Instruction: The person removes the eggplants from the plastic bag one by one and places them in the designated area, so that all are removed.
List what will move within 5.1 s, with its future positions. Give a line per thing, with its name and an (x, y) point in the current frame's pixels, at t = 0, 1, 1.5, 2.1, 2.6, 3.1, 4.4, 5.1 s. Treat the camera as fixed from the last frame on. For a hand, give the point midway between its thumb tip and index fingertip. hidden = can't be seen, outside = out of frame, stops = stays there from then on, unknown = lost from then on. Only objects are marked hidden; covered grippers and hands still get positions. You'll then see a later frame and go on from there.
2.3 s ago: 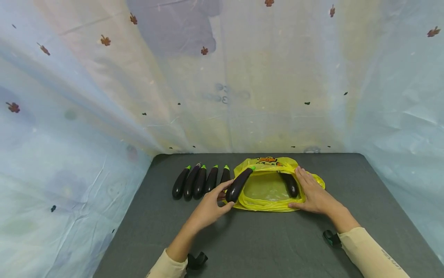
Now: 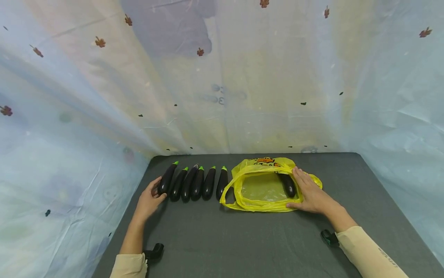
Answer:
left hand: (160, 186) (162, 189) (162, 190) (162, 188) (169, 183) (194, 182) (257, 186) (273, 187)

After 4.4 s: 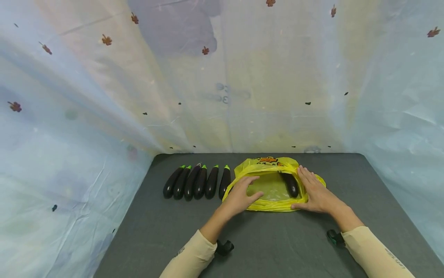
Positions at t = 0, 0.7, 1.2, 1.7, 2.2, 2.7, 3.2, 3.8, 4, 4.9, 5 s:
long eggplant with purple stem: (291, 184) (291, 184) (291, 184) (291, 184) (291, 184) (291, 184) (287, 184) (279, 182) (276, 183) (271, 186) (270, 188)
left hand: (260, 185) (276, 187) (284, 186) (287, 187) (289, 186) (290, 188) (285, 187) (275, 187) (273, 187) (261, 193) (259, 195)

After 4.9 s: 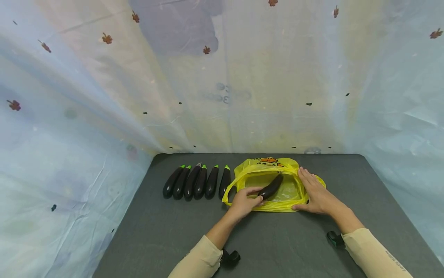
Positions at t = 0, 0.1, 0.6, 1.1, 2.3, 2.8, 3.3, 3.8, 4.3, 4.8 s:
long eggplant with purple stem: (271, 187) (271, 189) (265, 191) (252, 184) (219, 176) (199, 173) (182, 173) (168, 172) (162, 175) (162, 177)
left hand: (261, 194) (259, 195) (251, 197) (236, 192) (202, 187) (184, 184) (167, 185) (154, 185) (147, 187) (147, 188)

